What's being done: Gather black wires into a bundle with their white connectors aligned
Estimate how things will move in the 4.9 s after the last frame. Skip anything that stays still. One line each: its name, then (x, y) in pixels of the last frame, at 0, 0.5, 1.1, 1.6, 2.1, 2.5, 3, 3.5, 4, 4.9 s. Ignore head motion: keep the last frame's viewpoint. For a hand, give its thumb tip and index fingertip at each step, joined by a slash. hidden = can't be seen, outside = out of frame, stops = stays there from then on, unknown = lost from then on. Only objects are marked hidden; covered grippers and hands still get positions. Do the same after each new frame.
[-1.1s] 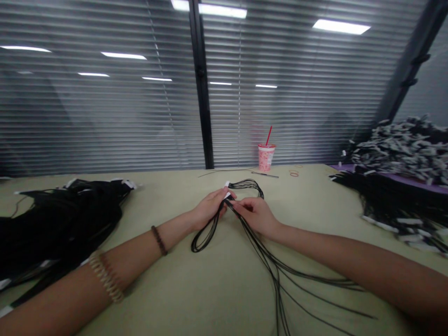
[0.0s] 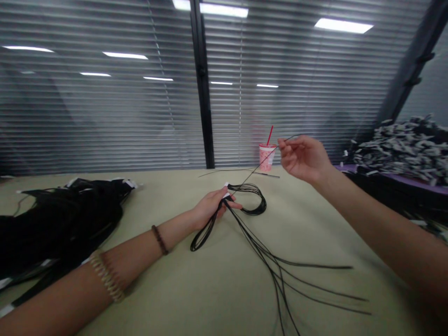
right hand: (288, 143)/(284, 138) (287, 135)/(281, 138) (237, 207)/(240, 212) stops

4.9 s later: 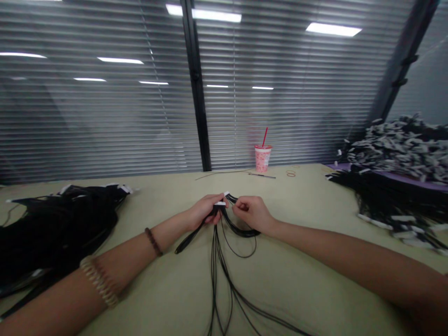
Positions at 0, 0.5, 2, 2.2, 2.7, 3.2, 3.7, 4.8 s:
black wire bundle with white connectors: (219, 210) (219, 210) (219, 208) (218, 206) (217, 202) (220, 203) (218, 201) (218, 207)
left hand: (225, 193)/(229, 207) (226, 193)/(230, 207) (225, 192)/(228, 205) (222, 190)/(226, 202) (219, 186)/(226, 195) (221, 189)/(229, 196) (219, 186)/(226, 196) (223, 191)/(226, 207)
right hand: (236, 209)/(237, 215) (234, 210)/(236, 216) (238, 210)/(237, 207) (246, 201)/(248, 200) (231, 212)/(233, 220) (226, 209)/(227, 222) (244, 189)/(240, 189) (236, 213)/(238, 223)

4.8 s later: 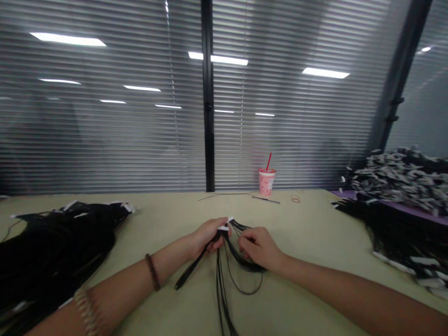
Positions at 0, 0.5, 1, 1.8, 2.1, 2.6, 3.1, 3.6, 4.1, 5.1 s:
right hand: (242, 243)/(243, 255) (243, 243)/(244, 256) (242, 242)/(244, 255) (243, 241)/(244, 254) (243, 241)/(244, 254) (243, 241)/(244, 254) (241, 237)/(242, 245) (241, 237)/(238, 244) (240, 239)/(239, 247) (240, 240)/(239, 238)

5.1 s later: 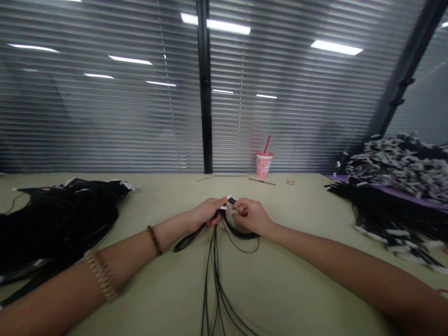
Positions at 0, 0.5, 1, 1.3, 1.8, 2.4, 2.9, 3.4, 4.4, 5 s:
left hand: (228, 197)/(230, 214) (224, 190)/(229, 204) (227, 194)/(230, 204) (227, 194)/(232, 204) (227, 195)/(231, 206) (227, 195)/(231, 206) (229, 197)/(231, 210) stops
right hand: (236, 215)/(234, 213) (243, 205)/(243, 202) (226, 211)/(223, 221) (228, 209)/(226, 222) (231, 207)/(233, 220) (228, 214)/(227, 217) (234, 220)/(230, 216) (274, 159)/(273, 155) (234, 210)/(237, 217) (237, 216)/(239, 221)

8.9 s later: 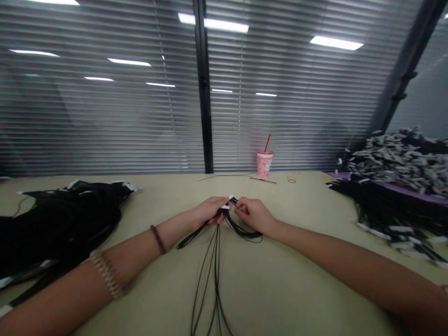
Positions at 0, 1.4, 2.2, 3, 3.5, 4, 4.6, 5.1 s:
right hand: (237, 211)/(238, 211) (232, 211)/(236, 220) (290, 139)/(288, 138) (237, 212)/(237, 217) stops

